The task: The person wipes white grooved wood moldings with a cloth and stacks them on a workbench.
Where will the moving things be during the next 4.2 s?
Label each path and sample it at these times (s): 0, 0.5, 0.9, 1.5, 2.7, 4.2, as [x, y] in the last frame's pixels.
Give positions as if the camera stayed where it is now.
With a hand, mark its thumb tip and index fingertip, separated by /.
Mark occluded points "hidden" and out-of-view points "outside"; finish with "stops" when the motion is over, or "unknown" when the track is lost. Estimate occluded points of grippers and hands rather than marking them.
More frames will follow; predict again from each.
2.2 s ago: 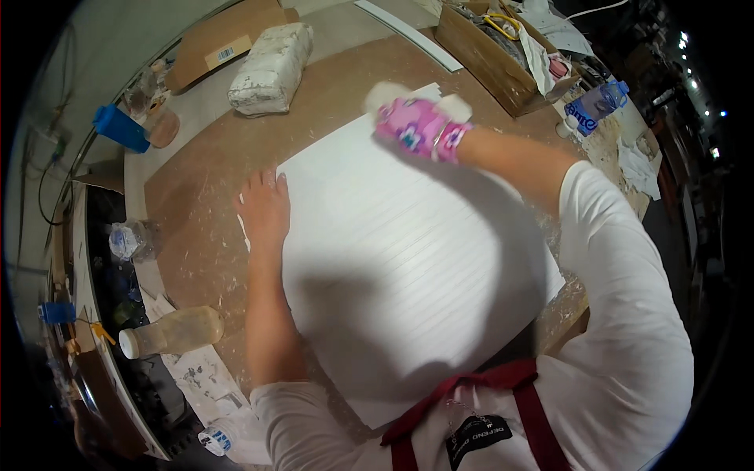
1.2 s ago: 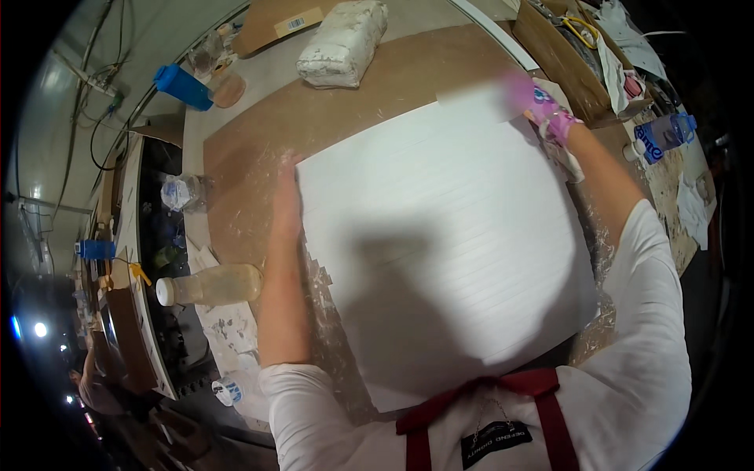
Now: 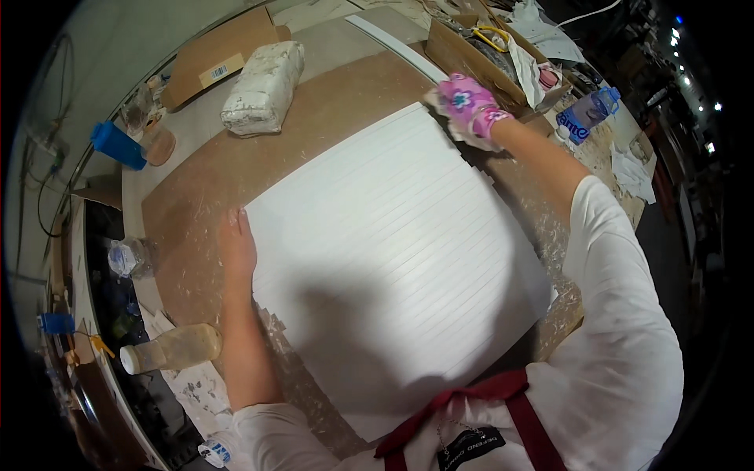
cream cloth rag: [457, 120] [467, 123] [495, 142] [363, 154] [387, 189] [514, 187]
left hand: [238, 213]/[238, 211] [234, 217]/[233, 213] [237, 215]/[234, 212] [231, 219]/[234, 215] [222, 219]/[225, 215] [257, 287]/[245, 266]
right hand: [432, 117]/[435, 118] [453, 125]/[435, 112] [482, 134]/[471, 127] [314, 180]/[310, 175] [383, 221]/[370, 200] [493, 165]/[482, 142]

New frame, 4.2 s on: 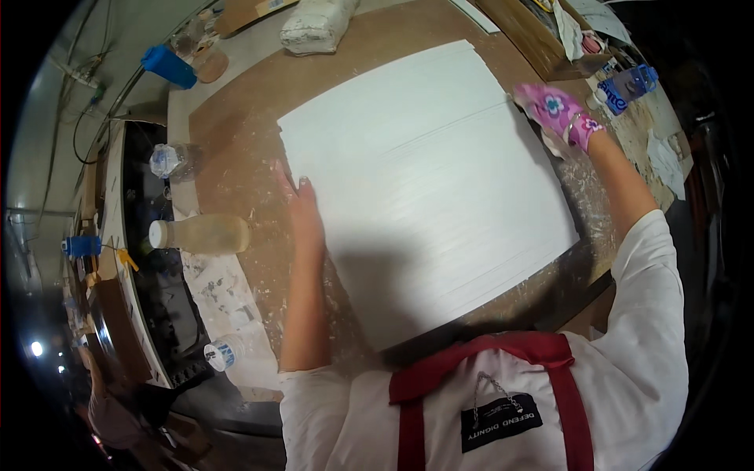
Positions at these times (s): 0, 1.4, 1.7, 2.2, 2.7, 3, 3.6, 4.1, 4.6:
cream cloth rag: [547, 130] [419, 226] [443, 257] [593, 213] [467, 186] [355, 196] [328, 143] [520, 146] [509, 124]
left hand: [297, 178]/[288, 164] [392, 328]/[372, 294] [395, 325]/[372, 292] [413, 326]/[393, 287] [487, 208]/[481, 167] [376, 202]/[357, 181] [357, 153]/[335, 135] [521, 211]/[516, 150] [305, 120]/[285, 107]
right hand: [528, 104]/[520, 84] [425, 238]/[398, 221] [432, 268]/[416, 240] [603, 202]/[597, 178] [519, 170]/[511, 129] [488, 177]/[487, 141] [491, 179]/[490, 145] [533, 162]/[510, 141] [525, 118]/[511, 85]

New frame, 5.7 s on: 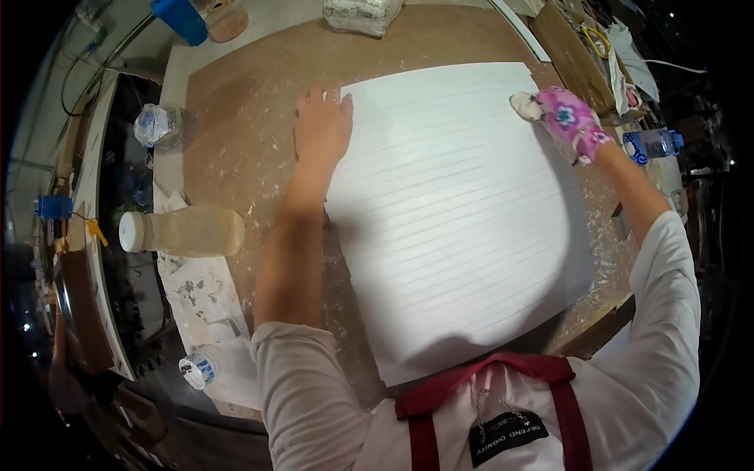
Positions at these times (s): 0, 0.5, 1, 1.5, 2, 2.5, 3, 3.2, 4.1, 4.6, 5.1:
cream cloth rag: [548, 120] [540, 136] [536, 133] [568, 152] [577, 167] stops
gray sandpaper piece: [621, 220] [621, 220] [621, 220] [621, 220] [623, 218] [409, 210] [398, 102] [398, 112] [414, 93] [378, 130] [427, 81]
left hand: [348, 100]/[338, 85] [368, 136]/[336, 94] [348, 150]/[327, 100] [327, 116]/[315, 87] [327, 112]/[316, 92] [336, 111]/[332, 92] [337, 108]/[333, 90] [338, 111]/[334, 90] [337, 110]/[334, 91] [320, 108]/[308, 89] [316, 101]/[309, 91]
right hand: [540, 116]/[536, 104] [521, 135]/[519, 111] [516, 134]/[514, 110] [565, 170]/[569, 136] [614, 216]/[629, 203] [432, 238]/[421, 212] [400, 140]/[387, 119] [411, 127]/[396, 111] [417, 110]/[407, 97] [403, 141]/[395, 125] [416, 117]/[404, 97]

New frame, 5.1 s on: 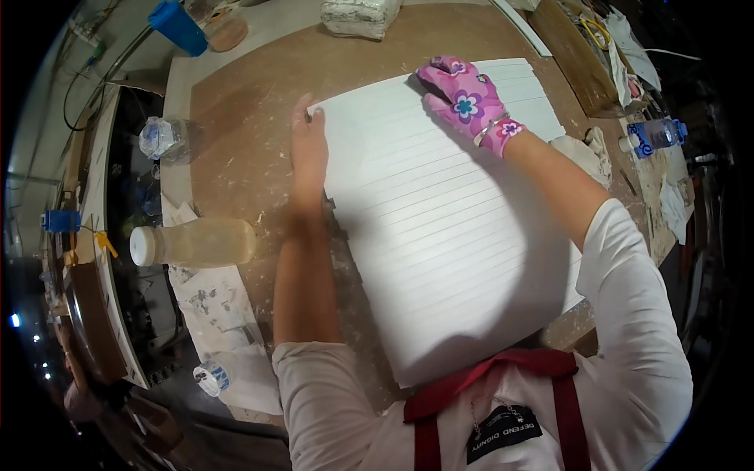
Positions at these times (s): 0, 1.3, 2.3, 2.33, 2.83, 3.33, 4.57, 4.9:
gray sandpaper piece: [429, 82] [549, 192] [406, 123] [398, 137] [520, 90] [557, 70] [494, 220] [571, 209]
left hand: [318, 107]/[311, 97] [320, 108]/[312, 97] [305, 117]/[305, 106] [302, 117]/[302, 107] [304, 119]/[306, 107] [303, 118]/[305, 107] [306, 212]/[298, 193] [347, 296]/[311, 258]
right hand: [420, 119]/[406, 100] [533, 218]/[530, 197] [428, 124]/[418, 110] [410, 139]/[397, 125] [507, 116]/[503, 93] [544, 77]/[545, 59] [492, 242]/[494, 203] [540, 218]/[536, 192]

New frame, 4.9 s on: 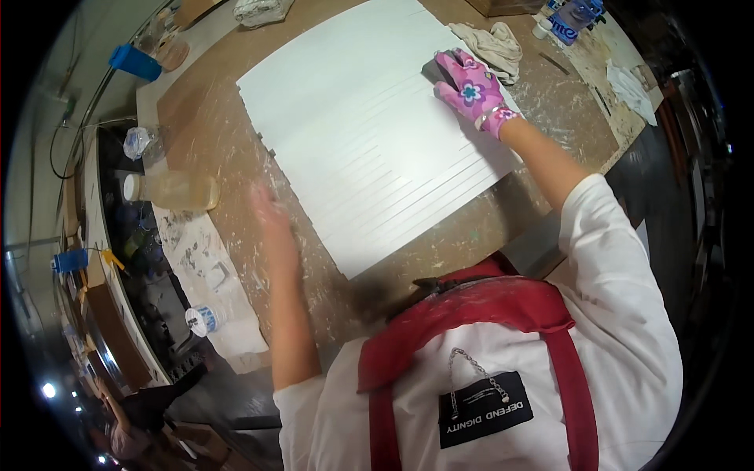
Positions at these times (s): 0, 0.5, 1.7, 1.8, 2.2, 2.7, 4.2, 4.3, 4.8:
cream cloth rag: [492, 49] [492, 49] [492, 49] [492, 49] [492, 49] [474, 49] [398, 82] [342, 102] [436, 51]
gray sandpaper piece: [438, 72] [426, 104] [421, 202] [384, 237] [550, 81] hidden hidden hidden hidden
left hand: [284, 209]/[254, 190] [363, 274]/[319, 242] [357, 266]/[315, 242] [357, 266]/[316, 242] [353, 273]/[313, 245] [403, 249]/[363, 206] [307, 187]/[279, 176] [312, 186]/[282, 174] [289, 194]/[251, 183]
right hand: [431, 98]/[420, 80] [420, 141]/[409, 119] [433, 235]/[422, 214] [407, 250]/[393, 232] [545, 91]/[551, 67] [478, 46]/[473, 28] [400, 85]/[386, 84] [338, 133]/[332, 132] [440, 68]/[431, 59]

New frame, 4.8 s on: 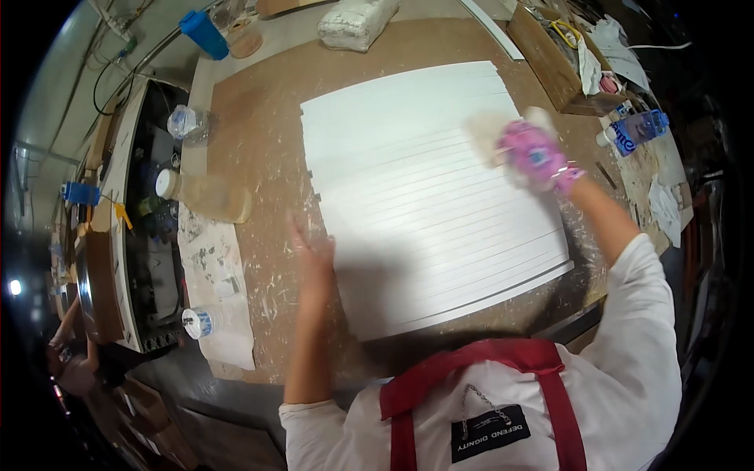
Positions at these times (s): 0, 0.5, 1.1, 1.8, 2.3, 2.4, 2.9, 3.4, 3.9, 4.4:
cream cloth rag: [514, 141] [568, 125] stops
bunch of white grooved wood moldings: [397, 84] [397, 84] [407, 81] [394, 64] [366, 67] [370, 68] [369, 62] stops
left hand: [329, 235]/[294, 209] [389, 107]/[370, 67] [389, 102]/[370, 75] [368, 89]/[379, 55] [332, 87]/[351, 49] [341, 98]/[352, 55] [345, 84]/[324, 61] [344, 87]/[327, 62] [353, 80]/[324, 50] [339, 60]/[314, 42]
right hand: [512, 159]/[506, 148] [464, 114]/[468, 83] [457, 117]/[456, 90] [456, 58]/[455, 30] [390, 71]/[399, 63] [395, 79]/[398, 58] [406, 70]/[403, 42] [423, 69]/[417, 42] [413, 63]/[422, 32] [421, 47]/[430, 21]

